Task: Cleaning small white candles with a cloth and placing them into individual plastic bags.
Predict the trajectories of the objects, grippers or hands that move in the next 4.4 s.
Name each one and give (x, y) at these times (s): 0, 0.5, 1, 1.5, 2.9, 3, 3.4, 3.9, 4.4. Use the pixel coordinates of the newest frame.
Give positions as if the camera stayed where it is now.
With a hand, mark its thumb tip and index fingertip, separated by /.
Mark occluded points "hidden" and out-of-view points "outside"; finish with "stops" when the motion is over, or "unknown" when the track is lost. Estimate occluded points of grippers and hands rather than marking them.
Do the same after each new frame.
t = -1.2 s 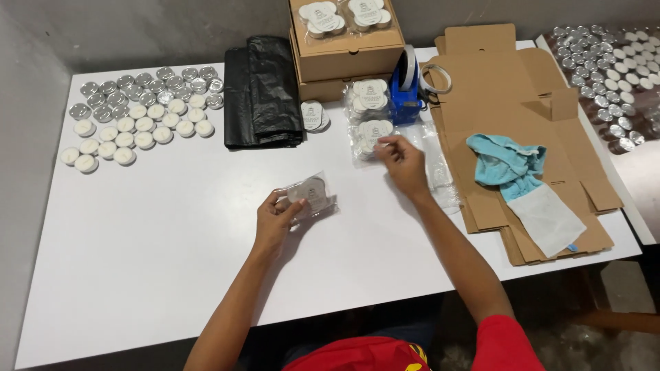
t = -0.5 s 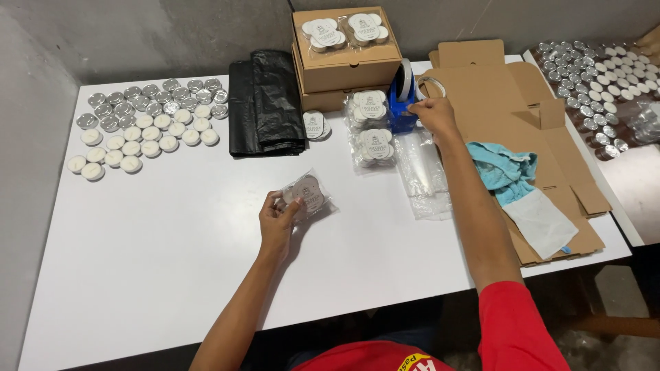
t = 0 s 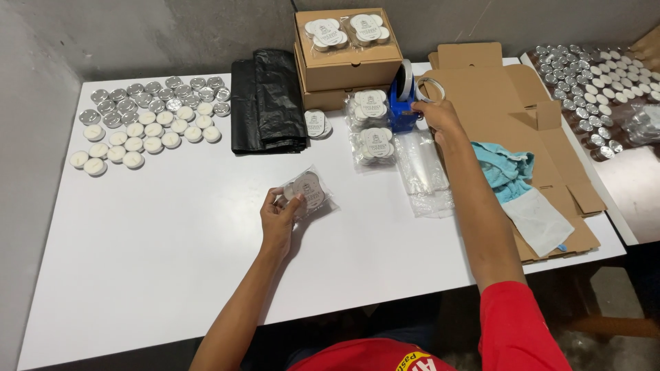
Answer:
clear labeled bag of tealight candles: (306, 195) (306, 193) (305, 193) (307, 193) (349, 226) stops
left hand: (304, 194)/(293, 189) (302, 193)/(292, 188) (301, 194)/(289, 190) (306, 195)/(295, 190) (346, 243)/(353, 237) (346, 247)/(353, 238) (344, 252)/(356, 243) stops
right hand: (412, 105)/(417, 110) (413, 114)/(413, 118) (411, 117)/(410, 120) (408, 118)/(407, 121) (349, 221)/(346, 222) (349, 222)/(346, 221) (349, 227)/(345, 221) (369, 219)/(361, 216) (359, 228)/(352, 228)

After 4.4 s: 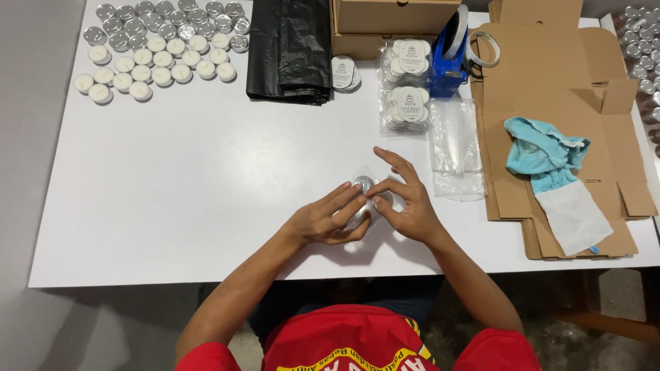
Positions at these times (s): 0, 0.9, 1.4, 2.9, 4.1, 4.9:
clear labeled bag of tealight candles: (368, 199) (372, 198) (367, 193) (364, 180) (414, 104) (413, 99)
left hand: (360, 221)/(374, 216) (366, 216)/(376, 216) (361, 199)/(361, 189) (348, 180)/(348, 167) (326, 166)/(331, 156) (312, 161)/(318, 153)
right hand: (374, 199)/(367, 197) (379, 209)/(370, 185) (372, 204)/(374, 177) (375, 180)/(378, 161) (400, 115)/(412, 99) (582, 147)/(584, 148)

